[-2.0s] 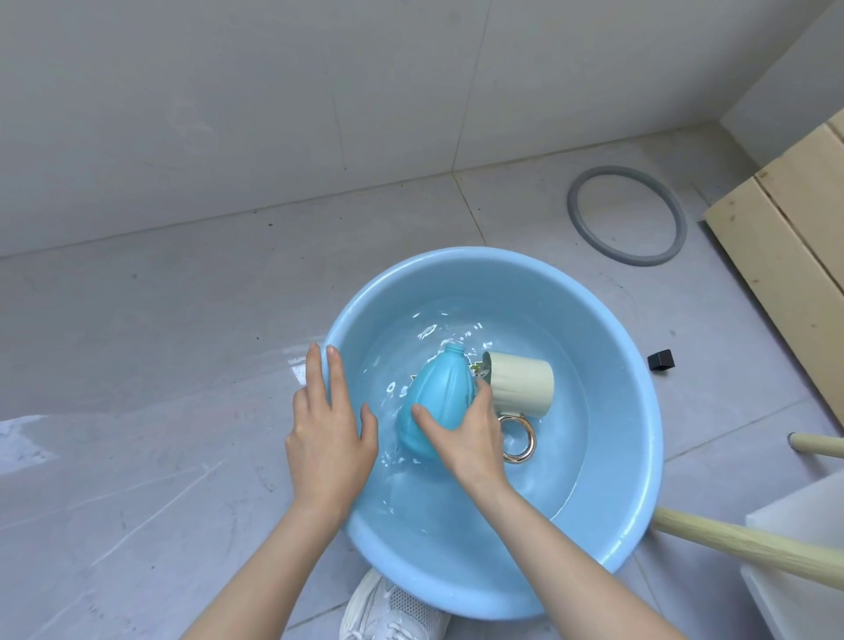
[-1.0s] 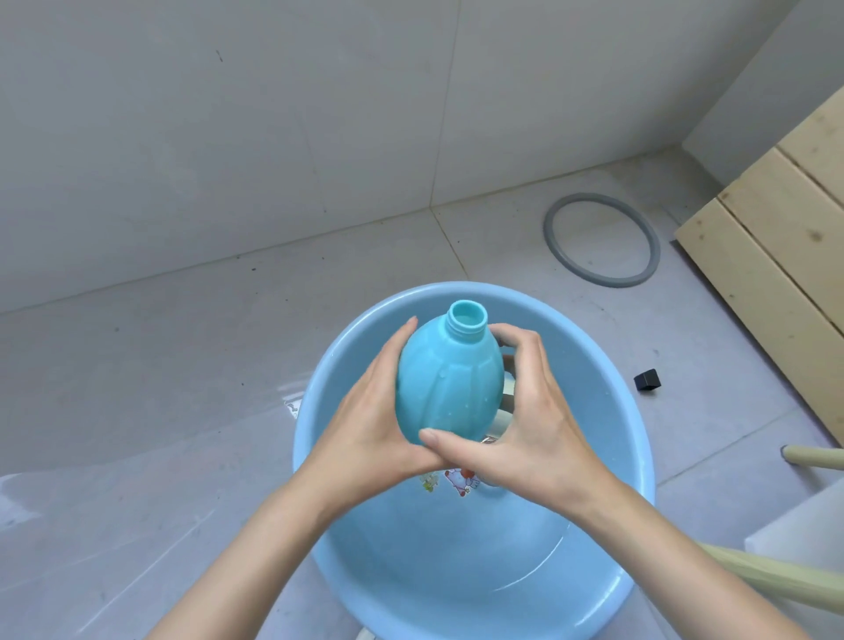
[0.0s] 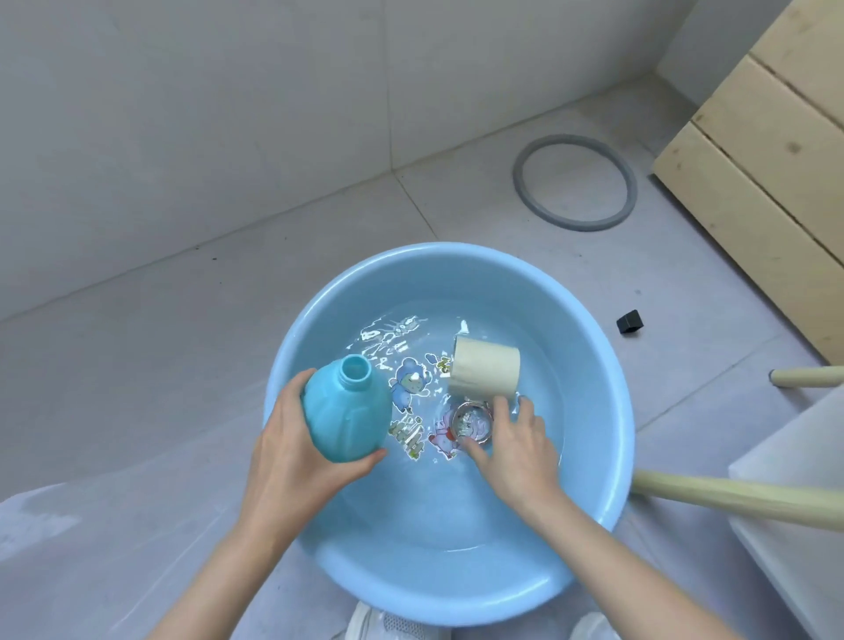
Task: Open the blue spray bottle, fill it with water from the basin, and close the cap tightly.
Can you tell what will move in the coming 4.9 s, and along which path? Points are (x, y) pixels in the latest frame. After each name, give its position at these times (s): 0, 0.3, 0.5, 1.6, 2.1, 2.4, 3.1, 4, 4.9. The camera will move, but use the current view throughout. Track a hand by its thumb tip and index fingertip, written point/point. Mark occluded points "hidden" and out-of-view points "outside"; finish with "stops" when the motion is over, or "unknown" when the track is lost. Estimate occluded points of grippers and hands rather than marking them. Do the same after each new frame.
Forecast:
blue spray bottle body: (347, 409) (352, 425) stops
cream mug with copper ring handle: (484, 369) (484, 369) (492, 358) (457, 348) (416, 419) (426, 433) (449, 368) (328, 399) (327, 395)
left hand: (387, 458)/(326, 374) (383, 472)/(325, 388) (379, 480)/(324, 394) (379, 474)/(322, 392) (385, 469)/(317, 390) (384, 468)/(317, 390) (379, 461)/(315, 391) (381, 465)/(315, 389) (376, 459)/(314, 389)
right hand: (462, 433)/(493, 406) (448, 462)/(484, 417) (453, 454)/(491, 412) (463, 375)/(475, 354) (435, 443)/(417, 422) (480, 422)/(461, 412) (567, 363)/(535, 368) (468, 387)/(473, 422) (469, 396)/(478, 418)

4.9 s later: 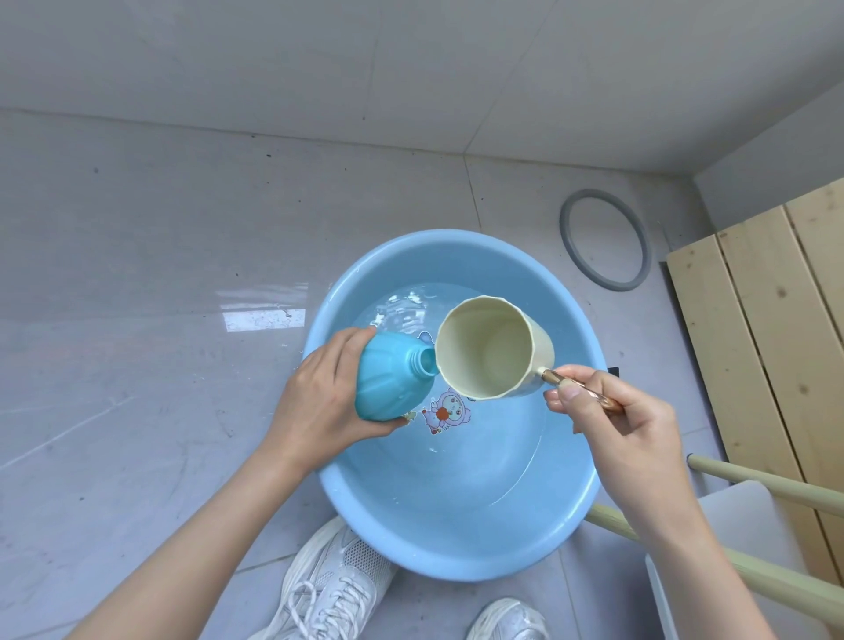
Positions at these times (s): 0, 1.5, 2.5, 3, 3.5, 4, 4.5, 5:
right hand: (561, 391)/(550, 411) (561, 385)/(560, 411) (555, 388)/(554, 413) (552, 387)/(555, 416) (553, 387)/(563, 419) stops

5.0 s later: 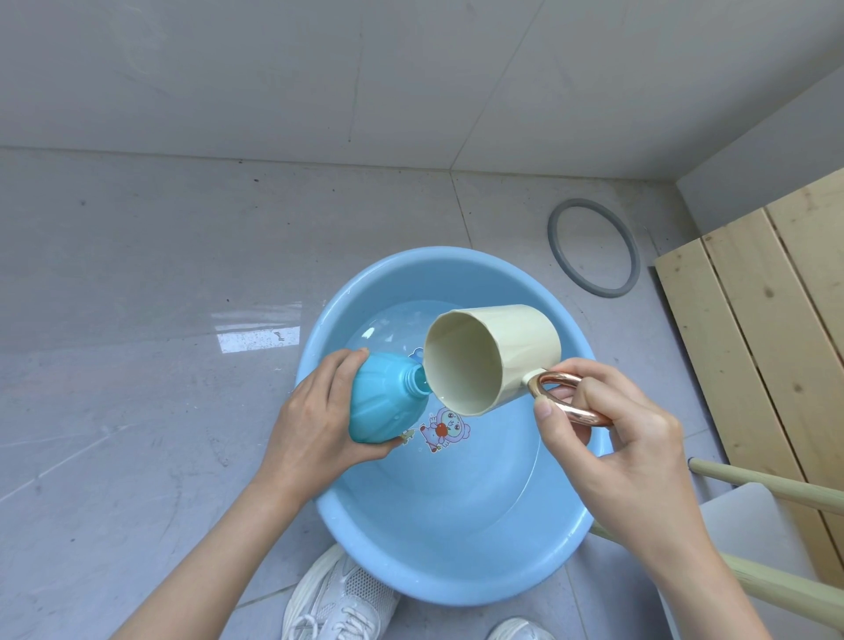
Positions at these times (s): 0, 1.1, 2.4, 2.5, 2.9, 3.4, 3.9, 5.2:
cream mug with copper ring handle: (492, 358) (491, 355) (493, 353) (492, 353) (492, 352) (489, 350) (490, 346) (523, 373)
right hand: (544, 404)/(559, 437) (542, 402)/(558, 432) (533, 406)/(560, 437) (531, 407)/(560, 438) (529, 408)/(561, 440) (526, 410)/(563, 448) (524, 407)/(560, 444) (553, 385)/(554, 427)

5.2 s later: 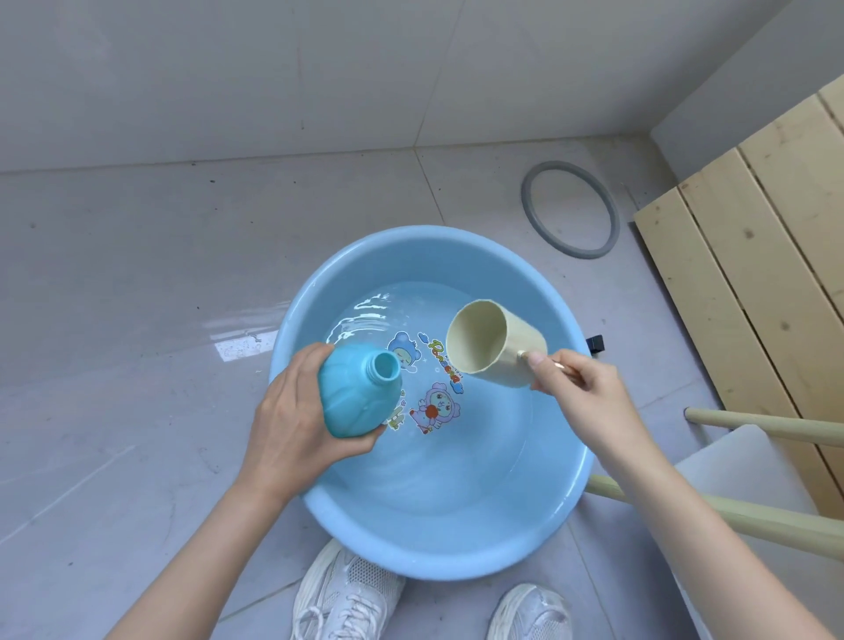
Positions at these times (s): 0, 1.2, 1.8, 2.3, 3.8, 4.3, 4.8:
cream mug with copper ring handle: (497, 344) (414, 337) (421, 375) (498, 322) (449, 345) stops
right hand: (528, 353)/(534, 394) (414, 354)/(422, 347) (438, 364)/(433, 373) (563, 331)/(543, 342) (513, 376)/(501, 368) (514, 380)/(498, 366) (505, 379)/(494, 362)

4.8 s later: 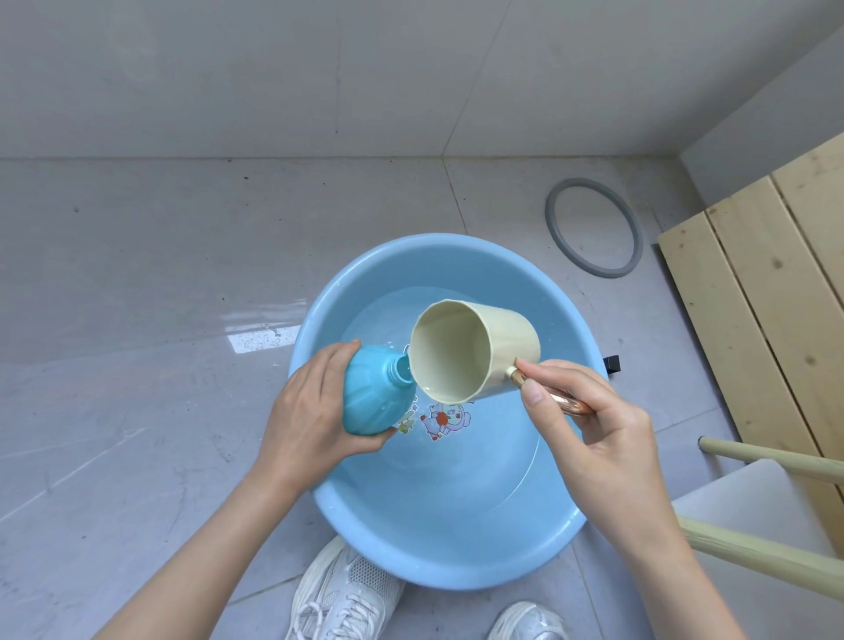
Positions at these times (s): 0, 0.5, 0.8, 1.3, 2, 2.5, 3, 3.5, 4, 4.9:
right hand: (524, 391)/(514, 373) (529, 394)/(512, 371) (528, 394)/(510, 371) (525, 395)/(511, 370) (521, 393)/(507, 366) (520, 396)/(507, 366) (518, 395)/(508, 364) (514, 396)/(505, 365) (512, 394)/(504, 365) (506, 394)/(503, 359)

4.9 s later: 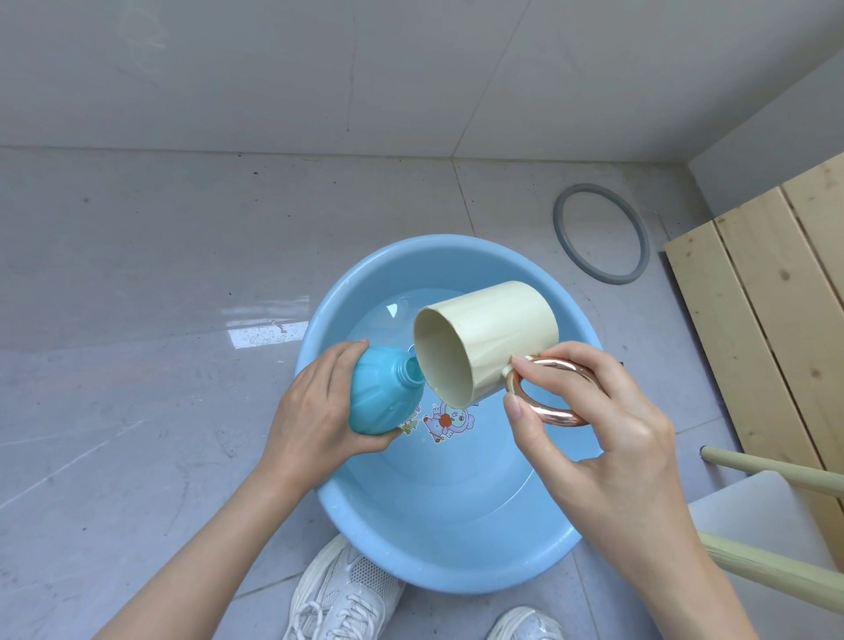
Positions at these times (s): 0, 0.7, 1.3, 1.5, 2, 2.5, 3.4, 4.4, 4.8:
cream mug with copper ring handle: (487, 342) (481, 337) (470, 333) (465, 339) (481, 314) (511, 357) (480, 365) (479, 356) (478, 352)
right hand: (520, 399)/(515, 363) (507, 402)/(508, 367) (494, 412)/(499, 371) (488, 419)/(494, 378) (516, 387)/(519, 342) (516, 367)/(516, 364) (502, 364)/(498, 369) (554, 398)/(534, 385) (541, 399)/(528, 380)

